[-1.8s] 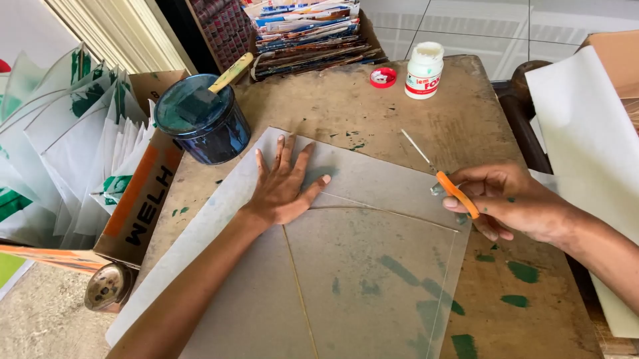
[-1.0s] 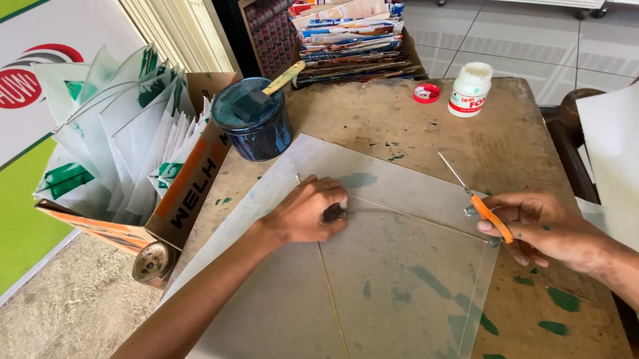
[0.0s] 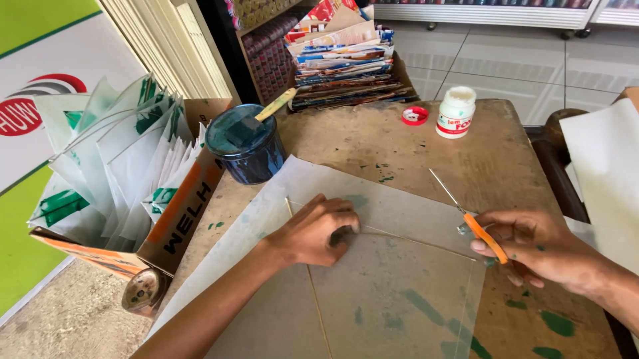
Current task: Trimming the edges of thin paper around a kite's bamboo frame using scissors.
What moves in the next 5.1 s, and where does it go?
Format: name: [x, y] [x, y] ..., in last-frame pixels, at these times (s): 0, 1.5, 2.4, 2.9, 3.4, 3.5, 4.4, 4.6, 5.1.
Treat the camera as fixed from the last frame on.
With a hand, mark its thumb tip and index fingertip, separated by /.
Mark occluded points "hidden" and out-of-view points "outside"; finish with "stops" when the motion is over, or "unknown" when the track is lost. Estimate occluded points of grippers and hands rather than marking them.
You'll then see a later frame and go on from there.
orange-handled scissors: [469, 217] [475, 218] [462, 222] [492, 241] [506, 235] [505, 203] [496, 179] [500, 177] [520, 237]
thin white kite paper with bamboo frame: [321, 279] [308, 283] [303, 275] [304, 273] [304, 272] [304, 273] [308, 266] stops
left hand: [338, 240]/[349, 239] [337, 232]/[341, 224] [388, 217]/[389, 214] [425, 218]/[432, 204] [436, 220]/[437, 210] [435, 219]/[436, 210] [438, 219]/[451, 210] [440, 215]/[453, 208] [447, 212]/[447, 213]
right hand: [475, 250]/[461, 237] [480, 242]/[472, 229] [469, 252]/[456, 235] [508, 273]/[511, 275] [524, 262]/[521, 265] [518, 232]/[495, 221] [490, 201]/[476, 194] [496, 199]/[479, 195] [535, 263]/[538, 269]

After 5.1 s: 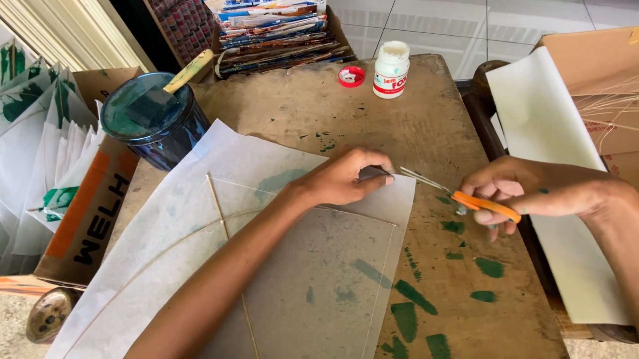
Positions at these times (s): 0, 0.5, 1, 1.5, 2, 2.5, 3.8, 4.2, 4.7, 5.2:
orange-handled scissors: [458, 196] [471, 217] [450, 231] [444, 230] [444, 230] [443, 231] [436, 225] stops
right hand: [472, 220]/[474, 225] [489, 245]/[502, 243] [463, 257]/[468, 259] [459, 255]/[478, 254] [460, 254]/[473, 255] [458, 256]/[477, 257] [448, 251]/[463, 252] [449, 249]/[467, 249] [452, 244]/[448, 245] [452, 244]/[459, 246]

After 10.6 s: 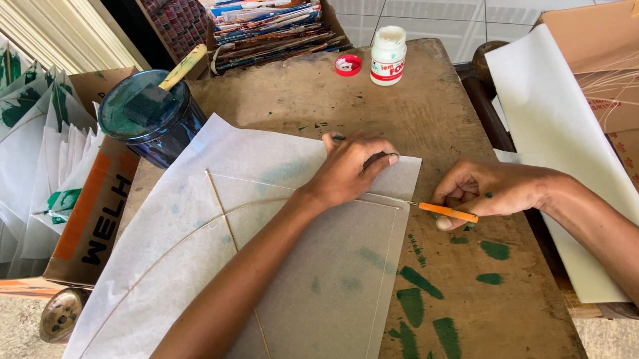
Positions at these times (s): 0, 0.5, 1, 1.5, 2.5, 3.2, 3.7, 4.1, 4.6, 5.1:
orange-handled scissors: [422, 205] [423, 206] [421, 206] [419, 206] [415, 205] [414, 206] [413, 206] [410, 203] stops
left hand: [394, 157]/[391, 164] [394, 157]/[389, 165] [394, 157]/[389, 166] [394, 157]/[388, 167] [392, 152]/[390, 156] [360, 144]/[356, 156] [366, 151]/[363, 158] stops
right hand: [436, 230]/[452, 235] [438, 234]/[449, 236] [435, 233]/[438, 237] [434, 233]/[435, 236] [428, 231]/[438, 236] [426, 232]/[436, 235] [426, 229]/[408, 204] [422, 227]/[400, 189] [423, 229]/[406, 192] [421, 229]/[396, 188]

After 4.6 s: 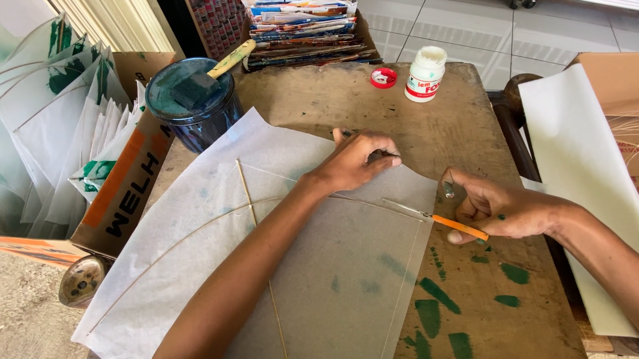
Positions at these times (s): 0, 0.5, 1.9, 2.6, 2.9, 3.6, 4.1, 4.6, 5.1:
orange-handled scissors: [435, 218] [434, 217] [424, 211] [425, 213] [423, 212] [418, 212] [414, 211] [411, 208] [410, 208]
right hand: [448, 244]/[433, 207] [446, 243]/[423, 201] [435, 235]/[423, 201] [438, 238]/[437, 204] [435, 236]/[435, 204] [430, 236]/[433, 201] [428, 234]/[433, 199] [423, 232]/[434, 198] [422, 232]/[428, 197]

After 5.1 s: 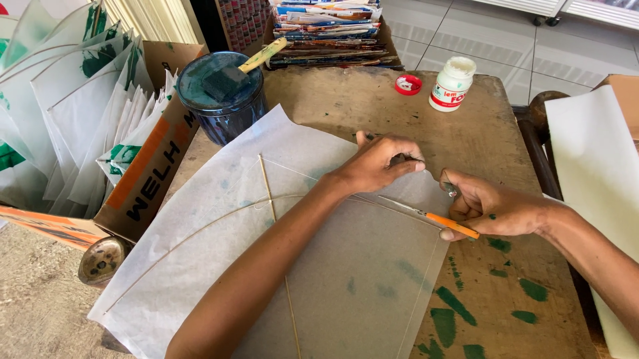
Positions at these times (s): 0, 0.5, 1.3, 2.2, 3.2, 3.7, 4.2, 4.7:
orange-handled scissors: [429, 215] [426, 215] [422, 213] [417, 211] [417, 211] [414, 209] [412, 207] [406, 207]
left hand: [423, 165]/[419, 171] [423, 165]/[418, 171] [424, 165]/[417, 171] [413, 149]/[385, 165] [382, 154]/[379, 160] stops
right hand: [441, 241]/[448, 206] [438, 240]/[436, 210] [433, 236]/[422, 203] [429, 237]/[426, 208] [427, 233]/[408, 200] [424, 234]/[404, 194] [422, 232]/[399, 191] [415, 230]/[405, 199]

